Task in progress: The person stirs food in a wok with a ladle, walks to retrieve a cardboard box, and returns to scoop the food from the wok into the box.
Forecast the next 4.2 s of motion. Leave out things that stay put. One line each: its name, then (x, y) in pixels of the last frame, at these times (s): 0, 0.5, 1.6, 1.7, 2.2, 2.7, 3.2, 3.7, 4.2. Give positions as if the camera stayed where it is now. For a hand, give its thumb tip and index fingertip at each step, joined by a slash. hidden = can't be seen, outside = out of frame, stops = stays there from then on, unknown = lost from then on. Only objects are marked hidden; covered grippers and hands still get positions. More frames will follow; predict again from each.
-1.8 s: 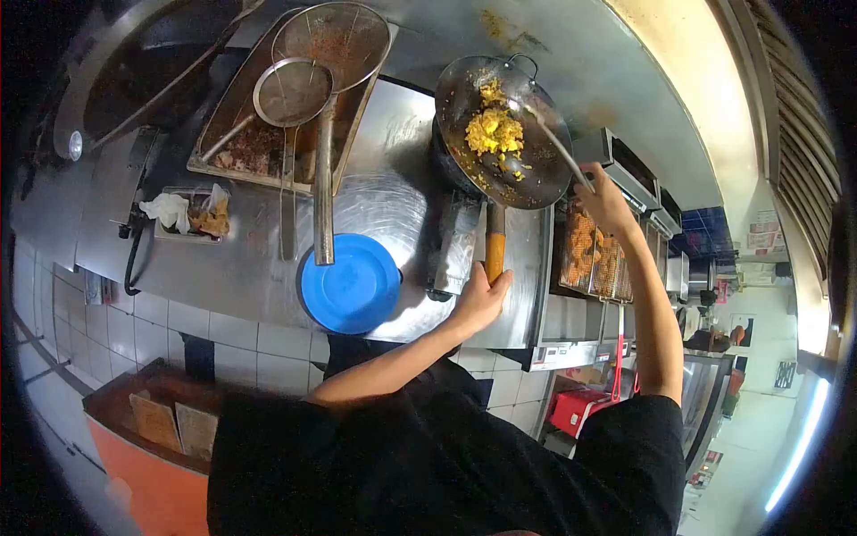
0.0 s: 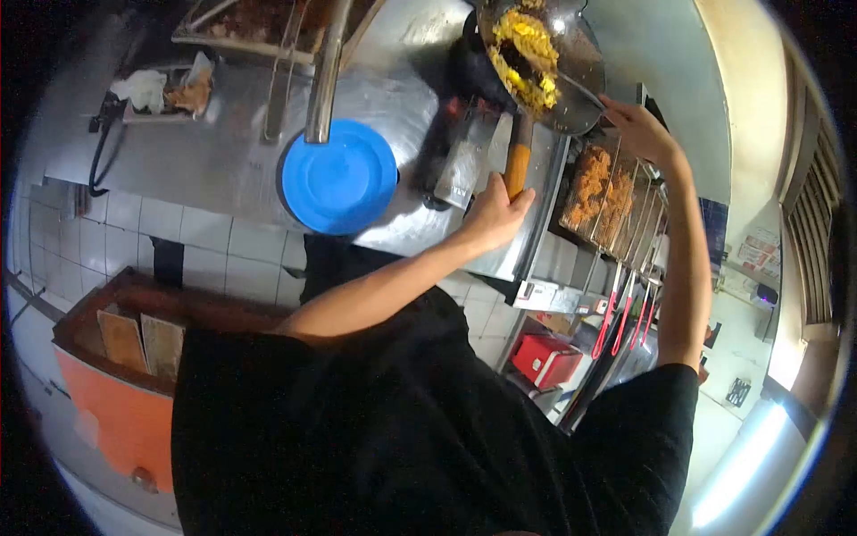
black wok with wooden handle: (540, 62) (541, 48) (581, 68) (584, 70) (583, 69) (557, 71) (557, 69) (555, 69) (561, 63)
long metal ladle: (569, 82) (585, 124) (616, 130) (616, 104) (616, 86) (592, 117) (585, 92) (628, 131) (596, 137)
left hand: (531, 191)/(503, 190) (529, 192)/(503, 192) (550, 204)/(532, 207) (551, 204)/(534, 207) (550, 204)/(533, 206) (545, 202)/(522, 203) stops
right hand: (616, 122)/(608, 108) (625, 141)/(615, 125) (659, 145)/(649, 134) (651, 133)/(645, 127) (650, 142)/(644, 110) (623, 142)/(610, 128) (629, 128)/(620, 113) (673, 154)/(662, 140) (645, 160)/(628, 139)

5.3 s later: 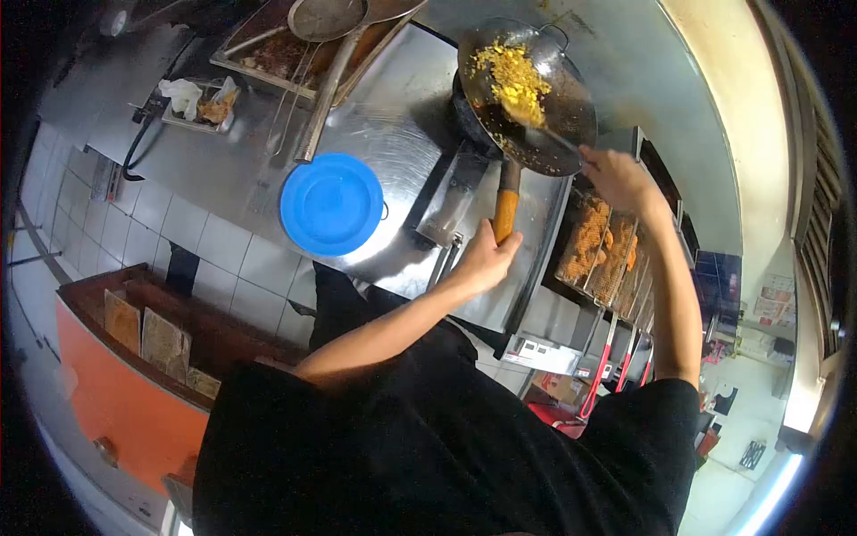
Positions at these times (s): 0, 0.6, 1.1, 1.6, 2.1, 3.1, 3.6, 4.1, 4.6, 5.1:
black wok with wooden handle: (526, 98) (537, 99) (549, 94) (554, 96) (541, 93) (532, 95) (525, 106) (521, 108) (523, 101) (530, 92)
long metal ladle: (556, 138) (580, 136) (588, 155) (580, 73) (577, 154) (588, 113) (552, 126) (551, 141) (552, 126) (540, 139)
right hand: (582, 163)/(575, 144) (627, 166)/(615, 146) (617, 176)/(611, 165) (616, 118)/(612, 110) (609, 183)/(605, 174) (614, 151)/(611, 137) (585, 160)/(580, 142) (598, 161)/(587, 142) (603, 152)/(594, 140) (565, 154)/(558, 142)

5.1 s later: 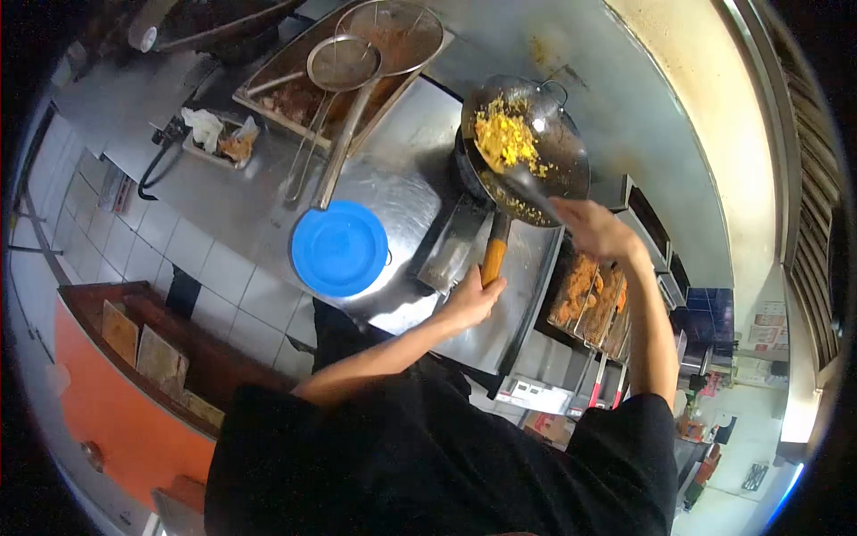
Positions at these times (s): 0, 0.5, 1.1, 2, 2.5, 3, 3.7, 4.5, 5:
long metal ladle: (533, 196) (571, 184) (542, 188) (557, 183) (583, 200) (585, 185) (571, 199) (549, 207) (558, 184)
right hand: (554, 210)/(549, 198) (596, 200)/(576, 195) (561, 206)/(559, 190) (590, 208)/(583, 191) (619, 214)/(612, 203) (613, 200)/(607, 191) (595, 232)/(590, 215) (590, 222)/(582, 208) (592, 205)/(583, 192)

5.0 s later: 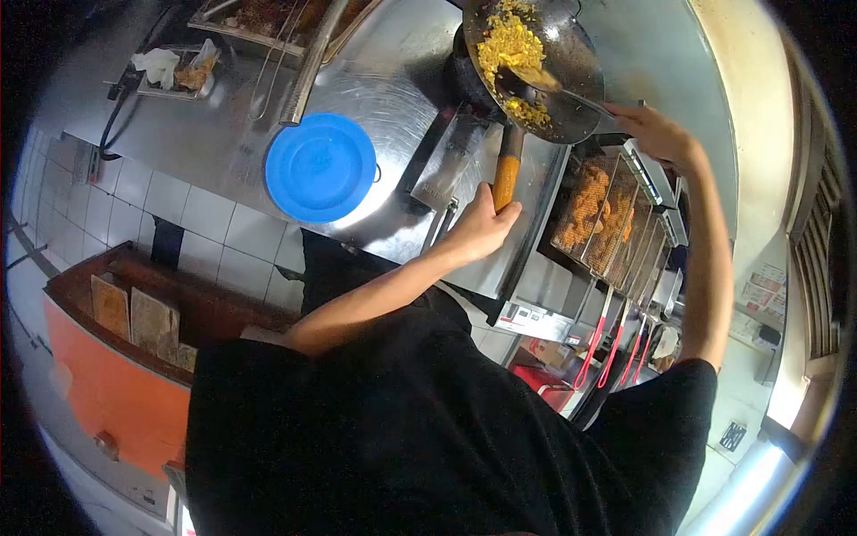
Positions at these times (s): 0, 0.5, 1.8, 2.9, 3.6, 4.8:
black wok with wooden handle: (533, 67) (537, 60) (535, 61) (565, 62) (590, 80) (561, 53)
long metal ladle: (578, 98) (583, 93) (563, 105) (564, 117) (611, 157) (602, 87)
left hand: (516, 206)/(495, 203) (521, 207)/(501, 205) (515, 202)/(495, 202) (511, 200)/(499, 209) (406, 206)/(414, 214) (509, 205)/(496, 218)
right hand: (617, 126)/(606, 111) (618, 128)/(608, 110) (616, 131)/(603, 119) (605, 159)/(591, 139) (634, 207)/(634, 188) (643, 147)/(632, 120)

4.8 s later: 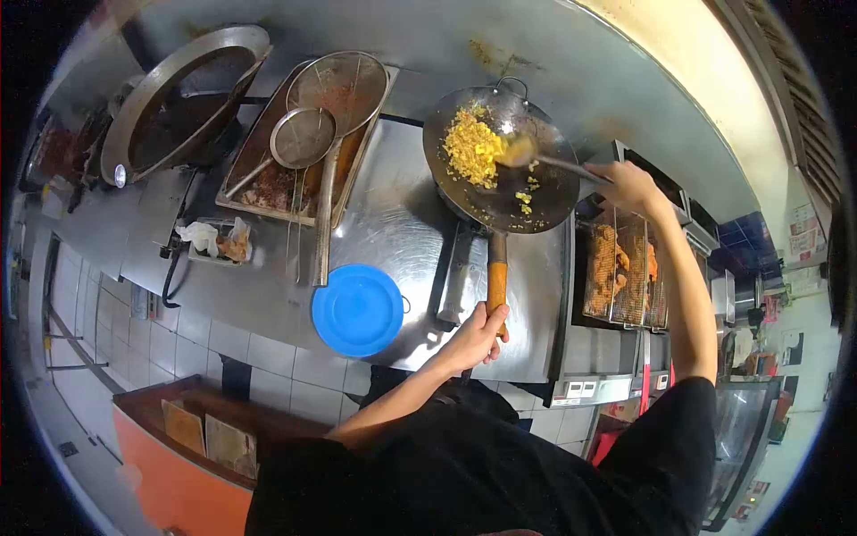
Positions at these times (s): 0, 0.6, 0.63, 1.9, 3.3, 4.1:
black wok with wooden handle: (501, 159) (487, 162) (486, 161) (476, 181) (502, 163) (508, 165)
long metal ladle: (556, 163) (553, 187) (553, 191) (521, 200) (537, 169) (520, 157)
right hand: (611, 199)/(593, 178) (602, 221)/(593, 197) (605, 223)/(596, 202) (575, 212)/(572, 203) (570, 191)/(555, 190) (570, 186)/(555, 166)

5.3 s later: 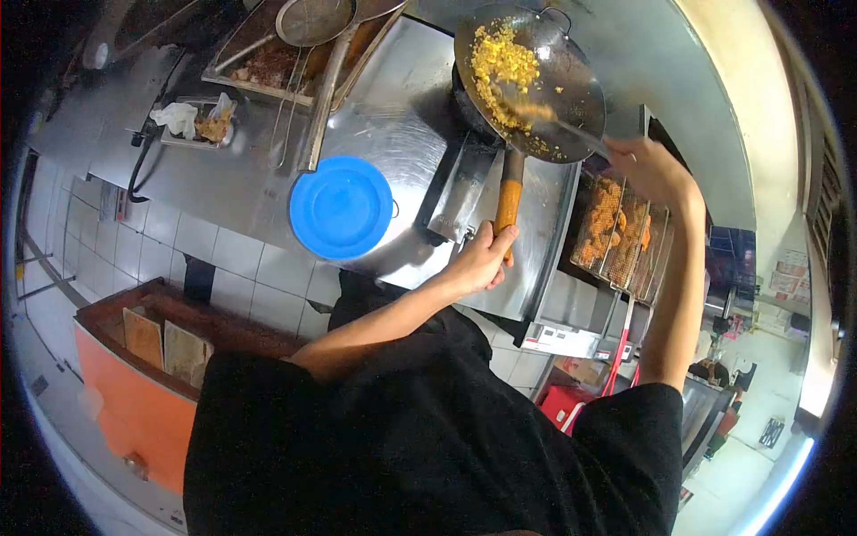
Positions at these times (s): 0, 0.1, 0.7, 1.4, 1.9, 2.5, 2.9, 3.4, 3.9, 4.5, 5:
long metal ladle: (569, 130) (558, 138) (592, 137) (559, 129) (557, 75) (572, 124) (601, 130) (586, 139) (601, 151) (564, 111) (549, 86)
left hand: (515, 227)/(505, 241) (517, 229)/(507, 241) (514, 227)/(505, 241) (513, 227)/(505, 242) (515, 230)/(506, 243) (516, 228)/(506, 243) (461, 249)/(455, 252) (434, 243)/(435, 242) (439, 247)/(432, 243) (428, 247)/(435, 249) (434, 242)/(439, 242)
right hand: (606, 153)/(601, 140) (599, 159)/(593, 148) (640, 160)/(628, 145) (597, 152)/(594, 143) (609, 126)/(591, 100) (606, 154)/(600, 143) (635, 156)/(631, 148) (609, 169)/(602, 168) (624, 184)/(621, 191) (614, 152)/(606, 147) (583, 112)/(572, 111)

